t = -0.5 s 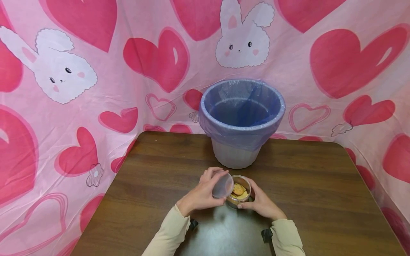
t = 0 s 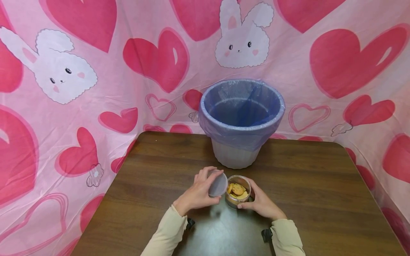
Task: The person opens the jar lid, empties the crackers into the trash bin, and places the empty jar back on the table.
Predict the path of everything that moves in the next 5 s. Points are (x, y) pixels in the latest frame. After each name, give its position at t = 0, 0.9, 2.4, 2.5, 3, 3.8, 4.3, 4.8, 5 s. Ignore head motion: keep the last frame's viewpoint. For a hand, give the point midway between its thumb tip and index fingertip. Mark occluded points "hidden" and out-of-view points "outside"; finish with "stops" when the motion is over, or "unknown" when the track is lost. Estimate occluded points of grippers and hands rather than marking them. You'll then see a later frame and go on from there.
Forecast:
translucent round plastic lid: (217, 184) (206, 184) (195, 186) (194, 186) (190, 187) stops
left hand: (222, 187) (211, 186) (200, 188) (199, 188) (195, 189) stops

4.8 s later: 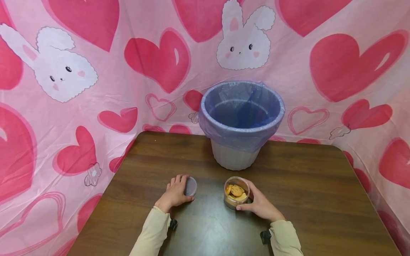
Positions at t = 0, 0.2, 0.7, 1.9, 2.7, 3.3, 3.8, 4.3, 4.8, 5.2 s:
left hand: (191, 189) (191, 189) (191, 189) (190, 184) (186, 161) (190, 141) (197, 127) (207, 117) (213, 107) (217, 106)

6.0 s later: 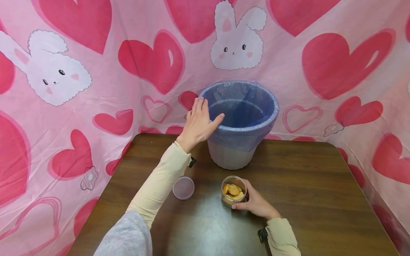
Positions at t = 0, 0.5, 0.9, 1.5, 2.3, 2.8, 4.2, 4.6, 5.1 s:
clear plastic jar: (234, 191) (234, 191) (234, 192) (234, 191) (234, 192) (234, 192) (239, 188) (244, 183) (252, 177)
bunch of golden crackers: (233, 191) (233, 191) (233, 191) (233, 191) (233, 191) (233, 192) (239, 188) (243, 184) (251, 178)
right hand: (234, 194) (234, 195) (234, 194) (234, 194) (234, 194) (234, 195) (240, 187) (245, 183) (254, 177)

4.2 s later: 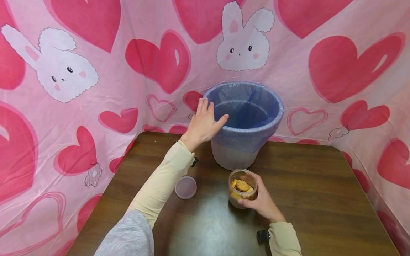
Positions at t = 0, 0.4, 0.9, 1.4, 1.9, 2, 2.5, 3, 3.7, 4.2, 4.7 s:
clear plastic jar: (242, 188) (247, 184) (255, 179) (262, 175) (268, 170) (270, 170) (275, 165) (282, 161) (289, 153) (295, 144) (298, 136)
bunch of golden crackers: (242, 188) (246, 185) (254, 179) (261, 175) (266, 172) (268, 171) (273, 166) (279, 162) (287, 154) (292, 146) (295, 139)
right hand: (243, 188) (248, 184) (257, 178) (264, 174) (270, 171) (271, 170) (276, 165) (282, 160) (289, 152) (293, 144) (297, 137)

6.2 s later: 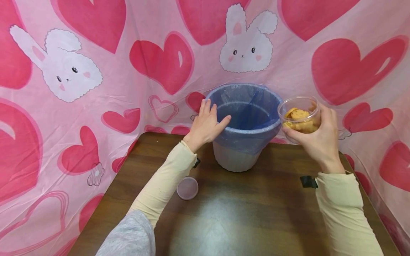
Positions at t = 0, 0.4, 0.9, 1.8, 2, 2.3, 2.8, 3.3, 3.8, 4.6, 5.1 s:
clear plastic jar: (300, 118) (299, 111) (296, 106) (290, 103) (289, 102) (288, 102) (287, 102) stops
bunch of golden crackers: (299, 121) (299, 116) (298, 110) (293, 107) (292, 106) (289, 107) (287, 108) (286, 108) (285, 108) (284, 107) (281, 108)
right hand: (299, 116) (298, 109) (298, 103) (293, 100) (293, 101) (292, 101) (290, 101) (288, 102) (286, 102) stops

